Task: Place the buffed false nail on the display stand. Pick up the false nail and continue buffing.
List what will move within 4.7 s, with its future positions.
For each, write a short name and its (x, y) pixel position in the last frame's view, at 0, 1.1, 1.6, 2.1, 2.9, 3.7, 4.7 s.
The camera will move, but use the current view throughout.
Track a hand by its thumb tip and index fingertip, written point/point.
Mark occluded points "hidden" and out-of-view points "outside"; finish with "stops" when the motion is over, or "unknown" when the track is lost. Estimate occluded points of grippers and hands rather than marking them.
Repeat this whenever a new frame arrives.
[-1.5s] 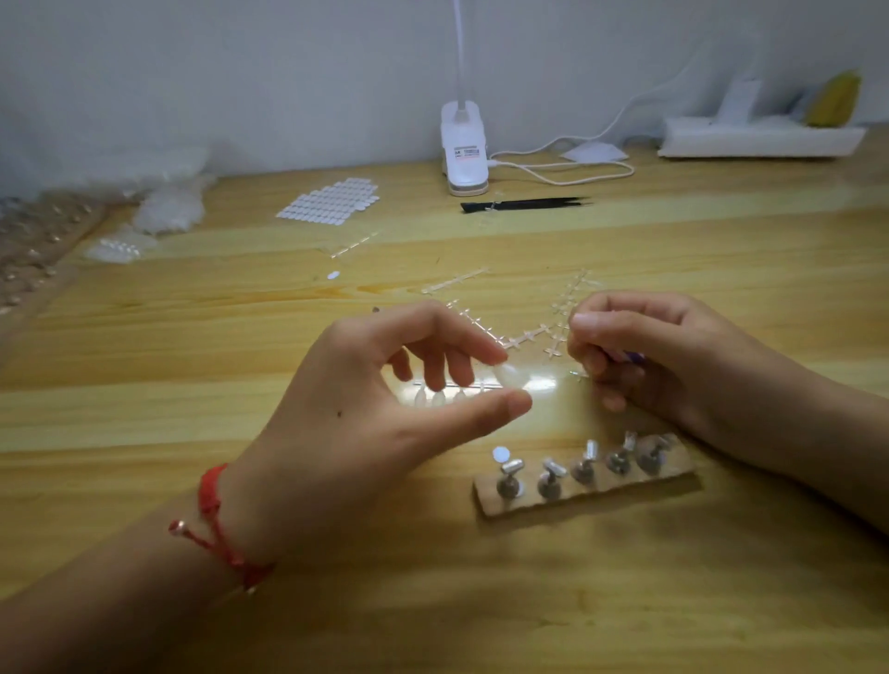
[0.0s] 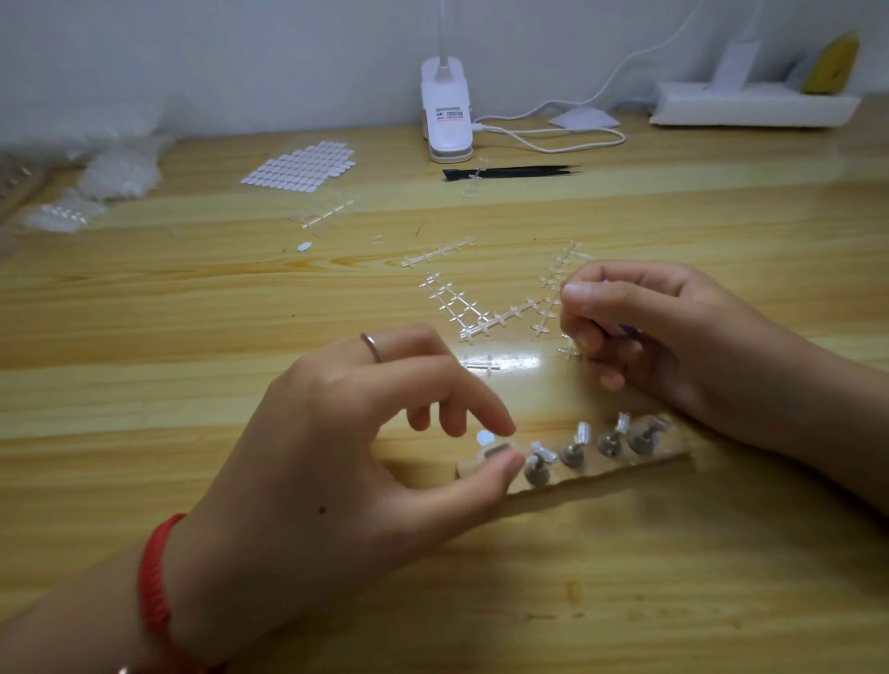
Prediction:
purple and pink nail buffer: (622, 331) (616, 329) (633, 311) (655, 299) (647, 268) (619, 294) (541, 298)
large clear false nail: (500, 449) (496, 458) (494, 469) stops
clear false nail: hidden hidden hidden hidden (534, 293) (525, 305) (497, 287)
clear plastic strip of false nails: (479, 367) (479, 367) (479, 367) (453, 345) (534, 246) (537, 275) (461, 396)
left hand: (529, 499)/(504, 427) (528, 491)/(466, 421) (423, 413)/(422, 346) (486, 376)/(468, 325) (550, 330)/(518, 310) (547, 328)/(539, 334) (496, 285)/(498, 304)
right hand: (556, 306)/(588, 332) (571, 306)/(597, 339) (567, 295)/(609, 319) (588, 262)/(591, 273) (582, 274)/(549, 302) (553, 324)/(542, 348) (543, 327)/(515, 267)

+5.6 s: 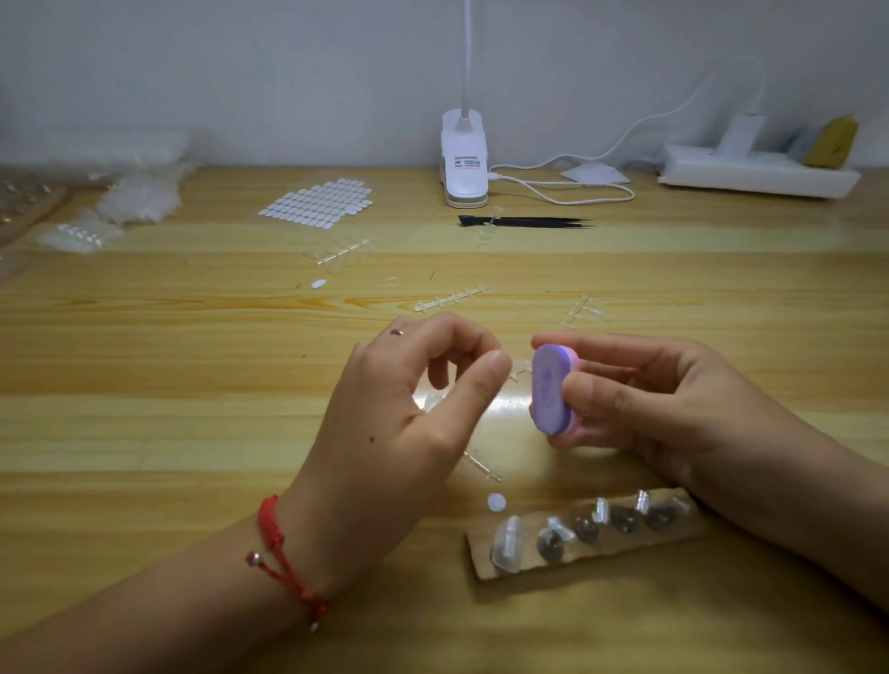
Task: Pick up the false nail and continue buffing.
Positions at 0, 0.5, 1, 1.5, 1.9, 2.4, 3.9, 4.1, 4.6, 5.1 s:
purple and pink nail buffer: (553, 389) (553, 392) (550, 405) (544, 409) (539, 417) (547, 397) (547, 407) (555, 391) (558, 410) (564, 401)
clear false nail: (517, 367) (525, 371) (526, 376) (524, 374) (519, 367) (532, 379) (538, 388) (545, 400) (548, 407) (548, 395)
left hand: (518, 364)/(508, 384) (523, 370)/(514, 394) (523, 371)/(513, 394) (519, 366)/(510, 390) (515, 360)/(511, 385) (526, 370)/(522, 395) (539, 380)/(532, 408) (545, 390)/(532, 416) (555, 407)/(549, 428) (553, 397)/(543, 416)
right hand: (589, 398)/(529, 341) (587, 402)/(528, 344) (574, 404)/(522, 349) (568, 413)/(514, 353) (549, 440)/(509, 367) (552, 410)/(515, 348) (580, 431)/(535, 371) (590, 411)/(542, 354) (578, 400)/(512, 364) (586, 390)/(518, 363)

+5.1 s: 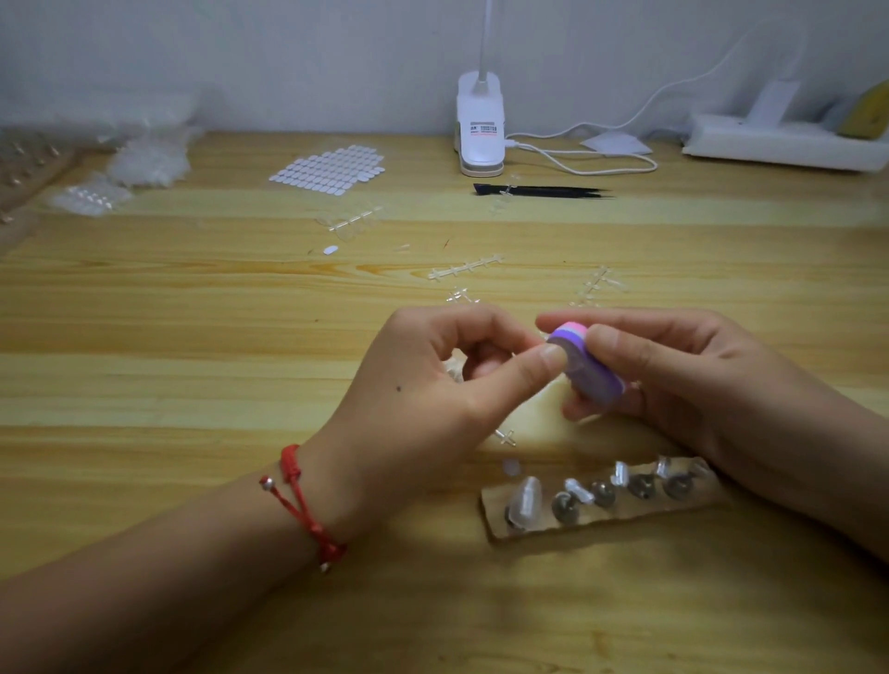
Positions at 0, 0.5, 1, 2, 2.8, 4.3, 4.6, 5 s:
purple and pink nail buffer: (586, 363) (587, 363) (585, 363) (594, 365) (593, 364) (575, 329) (571, 333) (568, 335)
clear false nail: (569, 357) (579, 364) (577, 372) (580, 366) (581, 368) (558, 340) (559, 340) (552, 327)
left hand: (574, 359)/(563, 378) (594, 369)/(571, 389) (583, 369)/(564, 390) (583, 366)/(571, 381) (582, 368)/(567, 380) (560, 338)/(551, 355) (563, 335)/(549, 355) (562, 330)/(542, 351)
right hand: (610, 350)/(539, 324) (578, 360)/(535, 332) (588, 347)/(529, 332) (580, 346)/(540, 335) (600, 338)/(536, 330) (623, 320)/(568, 290) (620, 322)/(564, 295) (621, 327)/(563, 296)

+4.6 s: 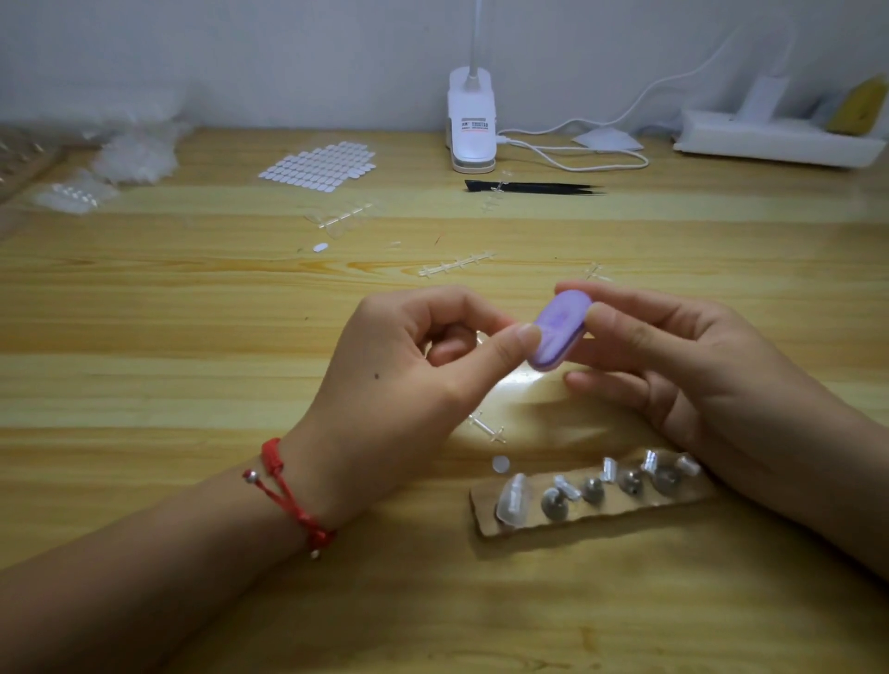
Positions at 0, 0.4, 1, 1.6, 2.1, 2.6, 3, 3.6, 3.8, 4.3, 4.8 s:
purple and pink nail buffer: (560, 329) (556, 331) (535, 361) (549, 348) (550, 352) (545, 358) (568, 319) (544, 353) (568, 315) (550, 347) (543, 354)
clear false nail: (547, 336) (541, 323) (540, 328) (543, 340) (540, 338) (535, 336) (534, 336) (529, 325) (538, 345) (533, 328) (528, 314)
left hand: (552, 332)/(537, 352) (551, 327)/(531, 348) (541, 331)/(529, 355) (542, 339)/(526, 368) (543, 334)/(517, 366) (547, 335)/(512, 367) (532, 329)/(503, 365) (531, 322)/(502, 355) (544, 341)/(512, 370) (533, 319)/(517, 351) (527, 313)/(525, 327)
right hand: (608, 318)/(553, 291) (609, 323)/(552, 292) (579, 346)/(529, 313) (599, 335)/(549, 303) (598, 331)/(552, 306) (589, 338)/(549, 315) (608, 313)/(571, 296) (593, 331)/(553, 306) (613, 308)/(572, 290) (592, 329)/(557, 305) (593, 333)/(555, 308)

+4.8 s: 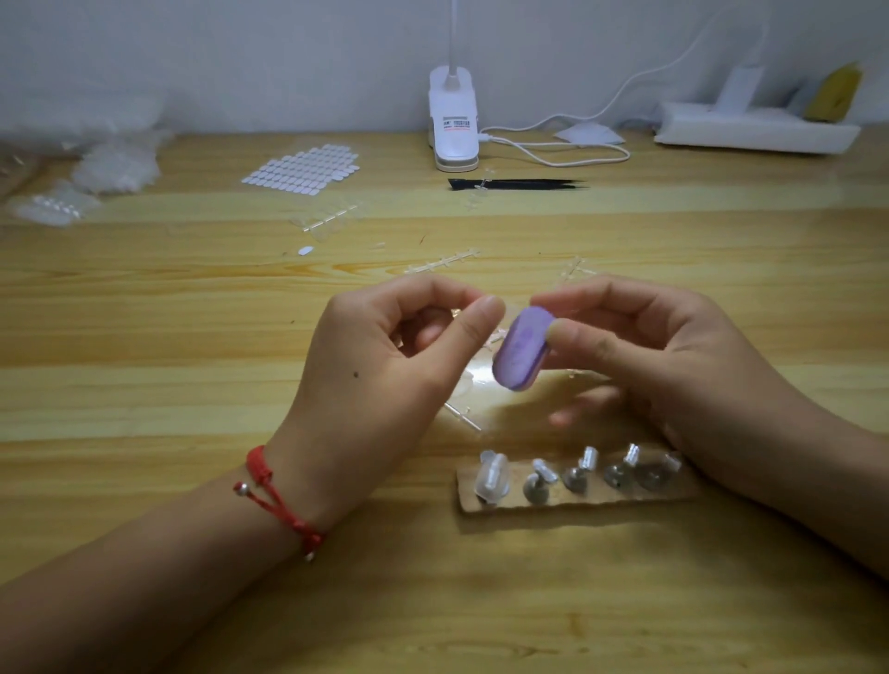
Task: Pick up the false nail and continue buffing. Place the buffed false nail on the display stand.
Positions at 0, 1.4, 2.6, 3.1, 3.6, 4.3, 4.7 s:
purple and pink nail buffer: (524, 347) (535, 329) hidden (625, 348) stops
clear false nail: (508, 308) (506, 308) (543, 327) (557, 445) (547, 471) stops
left hand: (507, 308)/(506, 322) (507, 304)/(503, 321) (554, 348)/(538, 309) (602, 478)/(550, 434) (587, 496)/(534, 467) (574, 502)/(534, 471) (573, 522)/(546, 458)
right hand: (571, 325)/(533, 302) (579, 314)/(545, 293) (564, 329)/(532, 355) (597, 283)/(531, 287) (595, 289)/(528, 301) (580, 285)/(528, 302) (585, 292)/(529, 308)

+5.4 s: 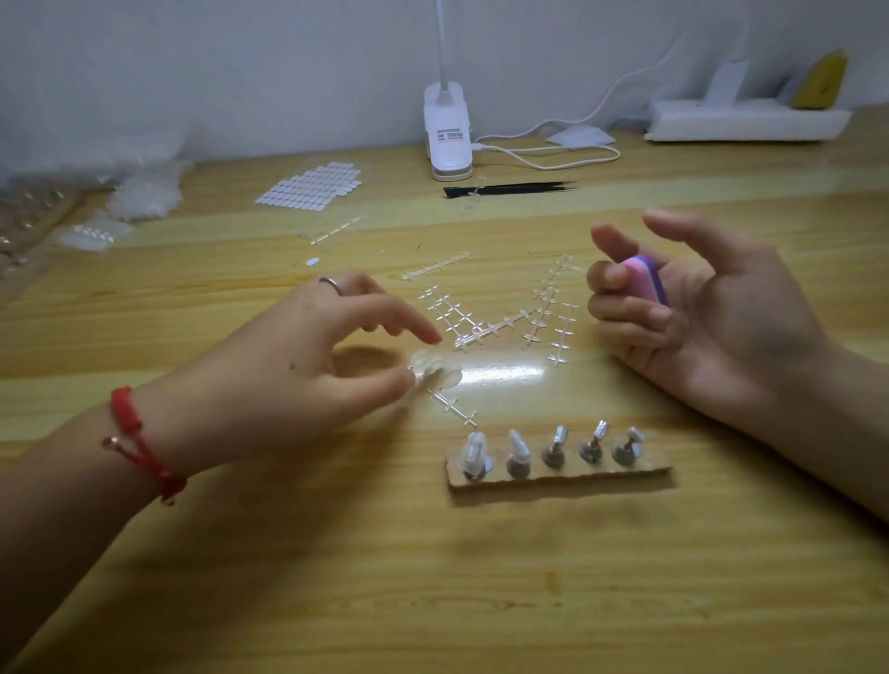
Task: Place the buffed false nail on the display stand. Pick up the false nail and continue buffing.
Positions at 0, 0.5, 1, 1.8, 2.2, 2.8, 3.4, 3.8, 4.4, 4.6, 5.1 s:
purple and pink nail buffer: (643, 281) (636, 287) (595, 334) hidden hidden hidden (599, 315) (559, 308) (524, 312) (523, 315) (522, 319)
clear false nail: hidden hidden (504, 302) (518, 294) (516, 302) (512, 303) (499, 294) (518, 309) (513, 305) (511, 309) (511, 320)
clear plastic strip of false nails: (435, 384) (437, 378) (536, 316) (526, 267) (524, 274) (524, 278) (521, 344) (486, 374) stops
left hand: (425, 381)/(456, 347) (449, 394)/(474, 359) (509, 298)/(495, 287) (510, 295)/(515, 304) (510, 310)/(514, 316) (510, 309)/(497, 327) (511, 303)/(491, 316) (526, 314)/(511, 323) (509, 300)/(511, 314) (514, 302)/(513, 313) (503, 310)/(505, 328)
right hand: (639, 220)/(595, 239) (620, 233)/(586, 245) (546, 262)/(506, 311) (539, 301)/(539, 306) (547, 294)/(530, 316) (530, 307)/(544, 320) (524, 327)/(529, 336) (561, 305)/(524, 255) (564, 304)/(521, 271) (559, 320)/(516, 278) (538, 328)/(510, 283)

